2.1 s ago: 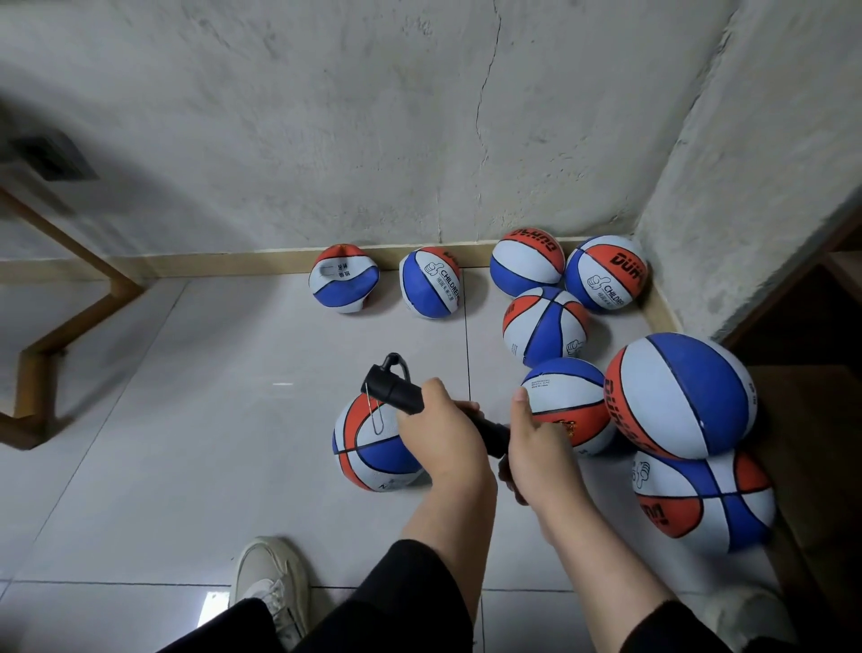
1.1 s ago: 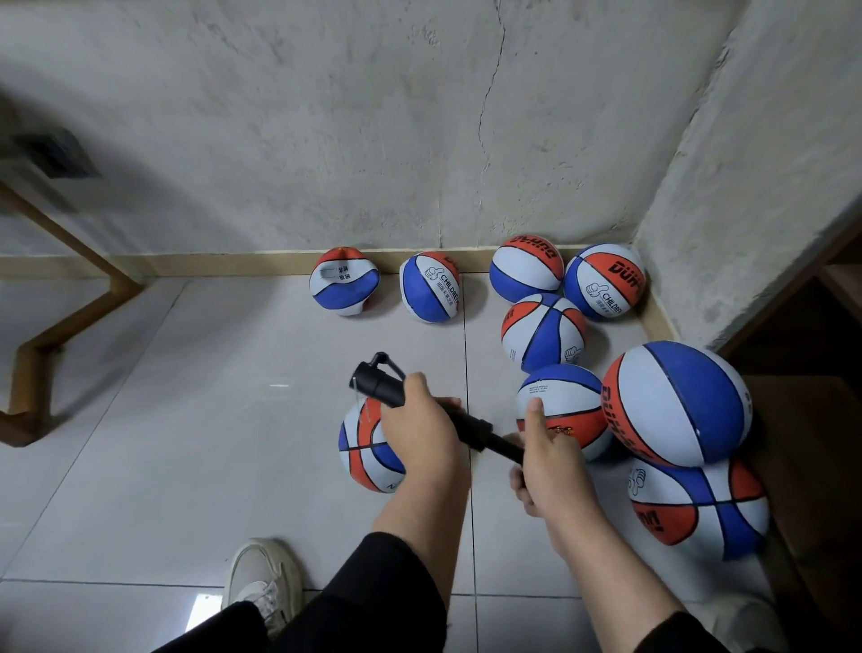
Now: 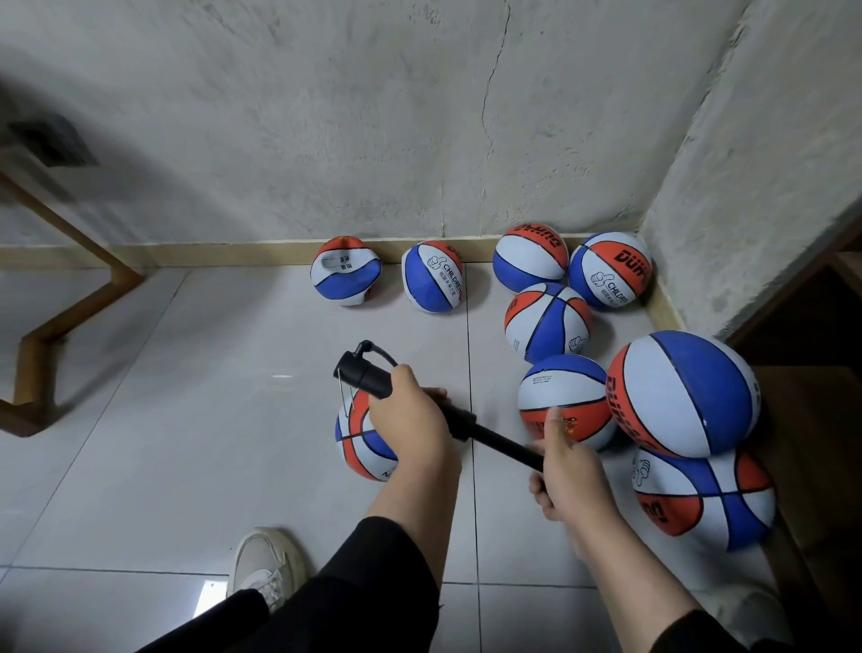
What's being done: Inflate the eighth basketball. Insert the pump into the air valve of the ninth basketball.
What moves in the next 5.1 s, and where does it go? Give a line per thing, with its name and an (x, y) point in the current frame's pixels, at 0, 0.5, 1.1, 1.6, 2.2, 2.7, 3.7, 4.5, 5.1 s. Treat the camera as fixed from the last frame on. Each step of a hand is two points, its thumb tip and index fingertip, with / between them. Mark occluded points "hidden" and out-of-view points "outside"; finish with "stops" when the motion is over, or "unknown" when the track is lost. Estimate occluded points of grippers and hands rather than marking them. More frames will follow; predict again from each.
black hand air pump: (404, 396) (434, 400) (436, 408) (429, 372) (497, 346) (428, 359) (419, 360) (405, 367) (441, 377)
red, white and blue basketball: (380, 432) (380, 432) (380, 432) (380, 432) (394, 398) (360, 393) (359, 392) (356, 404) (369, 420)
left hand: (405, 377)/(419, 383) (432, 375)/(445, 386) (443, 389)/(454, 400) (435, 341)/(439, 360) (434, 435)/(406, 378) (387, 422)/(346, 367) (409, 422)/(382, 366) (398, 435)/(381, 374) (376, 394)/(339, 399)
right hand: (554, 405)/(520, 448) (545, 396)/(511, 441) (523, 394)/(493, 443) (447, 410)/(449, 407) (491, 378)/(493, 381) (406, 374)/(417, 388) (399, 389)/(406, 387) (395, 401)/(400, 401) (415, 410)/(415, 406)

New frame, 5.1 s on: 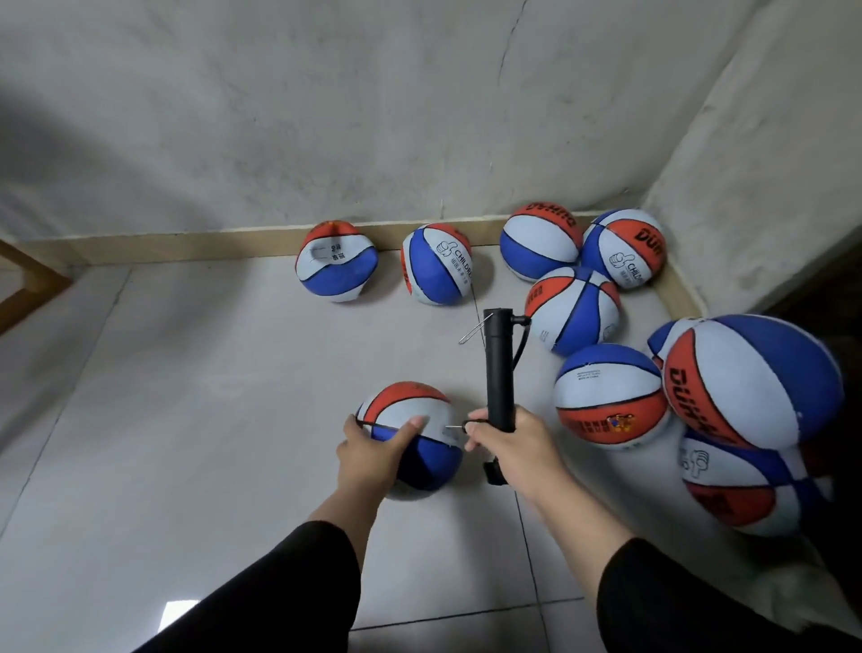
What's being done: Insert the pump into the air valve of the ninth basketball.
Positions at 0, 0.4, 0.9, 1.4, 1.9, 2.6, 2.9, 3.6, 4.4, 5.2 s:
black hand air pump: (500, 385) (508, 368) (661, 179) (775, 142) (718, 180) (564, 189) (567, 197) (558, 201) (581, 181) outside
red, white and blue basketball: (409, 439) (448, 439) (563, 274) (663, 250) (679, 275) stops
red, white and blue basketball: (436, 264) (436, 264) (436, 264) (436, 264) (436, 264) (440, 261) (438, 263) (454, 283) (451, 276) (677, 174)
left hand: (416, 408)/(361, 414) (444, 410)/(405, 427) (557, 250)/(522, 251) (658, 236)/(621, 225) (623, 271)/(610, 255) (455, 268)/(433, 233) (458, 260)/(437, 246) (466, 248)/(448, 269) (471, 239)/(417, 247) (742, 22)/(644, 108)
right hand: (473, 426)/(473, 421) (476, 407)/(475, 401) (608, 228)/(607, 220) (725, 190)/(726, 185) (701, 216)/(699, 208) (555, 226)/(552, 223) (554, 230)/(551, 227) (545, 236)/(541, 232) (557, 220)/(554, 215) outside

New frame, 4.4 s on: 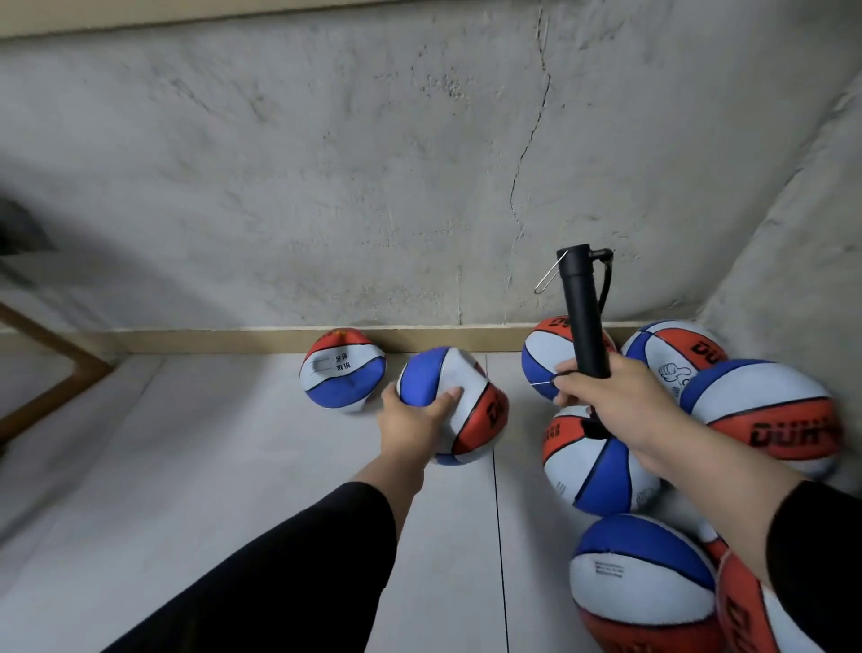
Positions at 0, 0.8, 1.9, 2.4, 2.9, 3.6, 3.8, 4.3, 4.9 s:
red, white and blue basketball: (451, 405) (654, 492) (591, 391) (554, 301) (562, 364) (549, 314) (538, 344) (513, 360) (510, 343)

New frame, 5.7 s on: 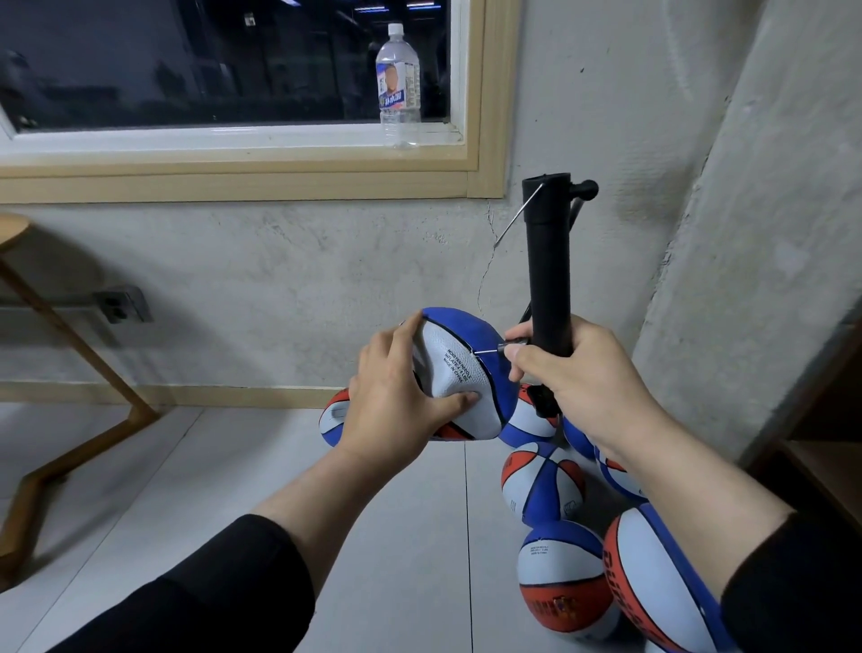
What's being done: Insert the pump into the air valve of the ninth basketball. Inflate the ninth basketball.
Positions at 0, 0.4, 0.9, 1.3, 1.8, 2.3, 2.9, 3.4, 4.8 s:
black hand air pump: (550, 287) (535, 290) (527, 299) (515, 302) (546, 301) (535, 308) (514, 469) (499, 558) (429, 566)
red, white and blue basketball: (455, 374) (446, 368) (455, 372) (462, 375) (460, 406) (457, 423) (411, 555) (396, 584) (404, 595)
left hand: (471, 395)/(420, 311) (471, 390)/(427, 308) (473, 375)/(446, 322) (476, 371)/(457, 358) (480, 388)/(438, 375) (482, 399)/(432, 390) (430, 531)/(395, 514) (395, 569)/(392, 549) (436, 547)/(431, 552)
right hand: (513, 346)/(507, 336) (510, 347)/(511, 339) (500, 348)/(500, 337) (494, 353)/(493, 341) (511, 351)/(511, 352) (497, 362)/(499, 364) (494, 497)/(502, 499) (504, 562)/(494, 584) (523, 585)/(500, 633)

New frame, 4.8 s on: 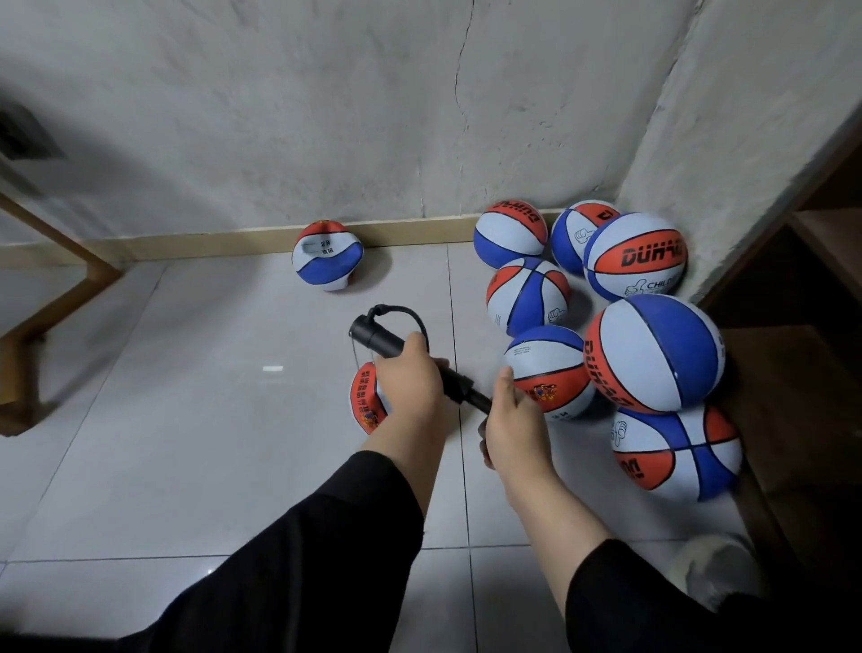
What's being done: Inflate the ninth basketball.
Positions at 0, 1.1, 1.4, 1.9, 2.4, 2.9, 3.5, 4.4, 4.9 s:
black hand air pump: (411, 359) (397, 354) (395, 335) (401, 351) (399, 345) (373, 339) (378, 332) (403, 350) (378, 338)
left hand: (416, 343)/(413, 349) (402, 330)/(417, 341) (391, 314)/(396, 322) (403, 331)/(418, 340) (401, 323)/(417, 336) (375, 321)/(383, 330) (384, 314)/(392, 322) (409, 325)/(426, 338) (379, 320)/(398, 332)
right hand: (505, 365)/(482, 407) (495, 341)/(477, 390) (497, 336)/(481, 387) (482, 332)/(465, 380) (492, 331)/(479, 387) (508, 349)/(492, 396) (517, 340)/(499, 385) (497, 343)/(487, 392) (503, 342)/(488, 390)

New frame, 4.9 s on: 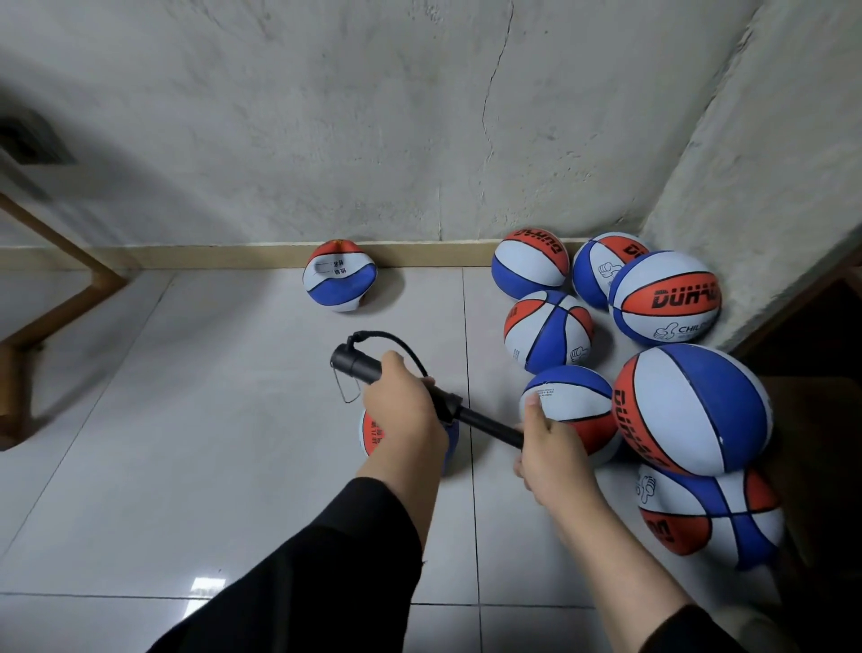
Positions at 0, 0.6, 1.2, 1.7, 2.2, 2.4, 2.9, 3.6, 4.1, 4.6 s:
black hand air pump: (396, 382) (396, 376) (398, 378) (428, 387) (432, 391) (430, 383) (432, 379) (428, 384) (396, 370) (423, 380)
left hand: (399, 363)/(418, 377) (402, 352)/(415, 367) (400, 357)/(412, 369) (432, 366)/(445, 377) (436, 369)/(453, 377) (432, 361)/(445, 370) (435, 358)/(449, 370) (440, 361)/(456, 373) (396, 350)/(410, 364) (430, 354)/(449, 370)
right hand: (532, 394)/(514, 446) (539, 396)/(515, 444) (534, 398)/(513, 446) (512, 382)/(494, 439) (533, 370)/(506, 409) (521, 367)/(500, 418) (530, 384)/(506, 433) (531, 382)/(508, 434) (549, 405)/(522, 439) (509, 376)/(487, 423)

